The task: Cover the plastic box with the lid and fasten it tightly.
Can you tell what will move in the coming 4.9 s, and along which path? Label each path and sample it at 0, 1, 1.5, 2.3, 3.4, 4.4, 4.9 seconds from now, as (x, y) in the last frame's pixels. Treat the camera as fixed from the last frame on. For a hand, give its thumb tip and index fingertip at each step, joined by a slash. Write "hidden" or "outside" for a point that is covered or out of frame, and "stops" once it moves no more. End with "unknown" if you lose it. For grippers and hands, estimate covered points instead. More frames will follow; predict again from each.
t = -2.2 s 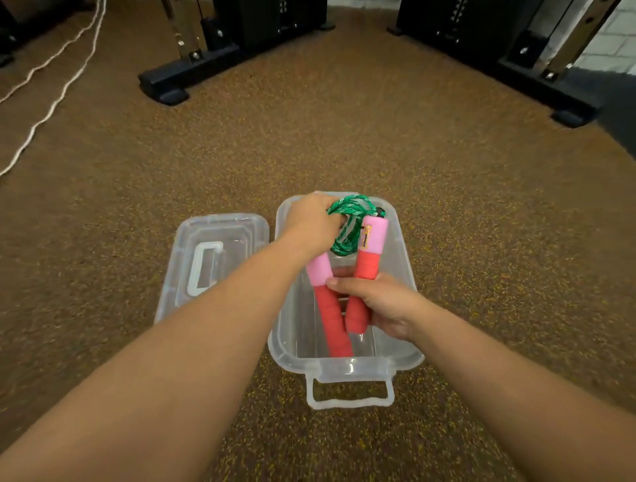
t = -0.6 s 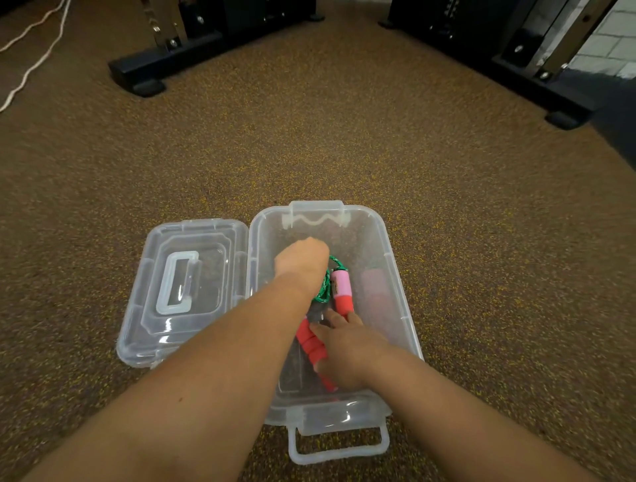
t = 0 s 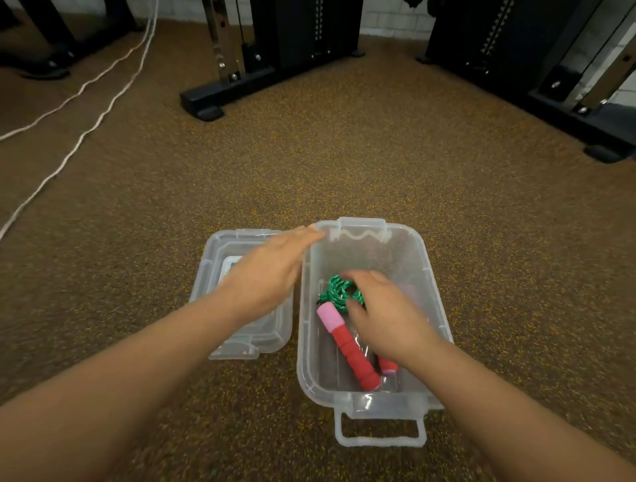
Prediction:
green jump rope with red and pink handles: (351, 331) (371, 317) stops
clear plastic lid with white handle: (241, 293) (238, 289) (239, 289) (224, 260) (371, 297) (381, 310) (382, 309)
left hand: (297, 254)/(323, 227) (228, 350)/(232, 298) (243, 353)/(249, 296) (223, 341)/(223, 278) (324, 284)/(318, 272) (335, 300)/(326, 292) (334, 297)/(307, 275)
right hand: (349, 298)/(339, 273) (242, 366)/(237, 325) (245, 364)/(249, 321) (245, 323)/(222, 268) (440, 315)/(452, 281) (449, 338)/(437, 330) (452, 335)/(449, 308)

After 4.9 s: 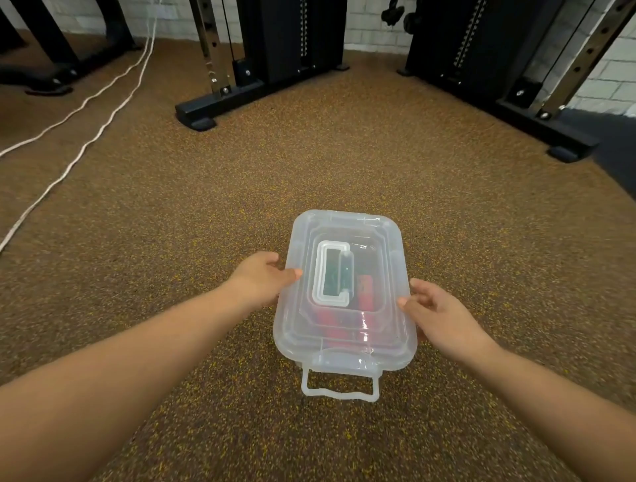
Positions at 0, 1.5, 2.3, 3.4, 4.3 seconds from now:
clear plastic lid with white handle: (346, 284) (345, 281) (346, 281) (348, 294) (350, 298)
left hand: (301, 271)/(281, 256) (338, 374)/(356, 307) (339, 374)/(353, 299) (335, 205)/(329, 219) (357, 213)/(345, 219)
right hand: (398, 299)/(400, 281) (365, 381)/(356, 317) (369, 367)/(354, 316) (379, 212)/(377, 220) (372, 223)/(370, 216)

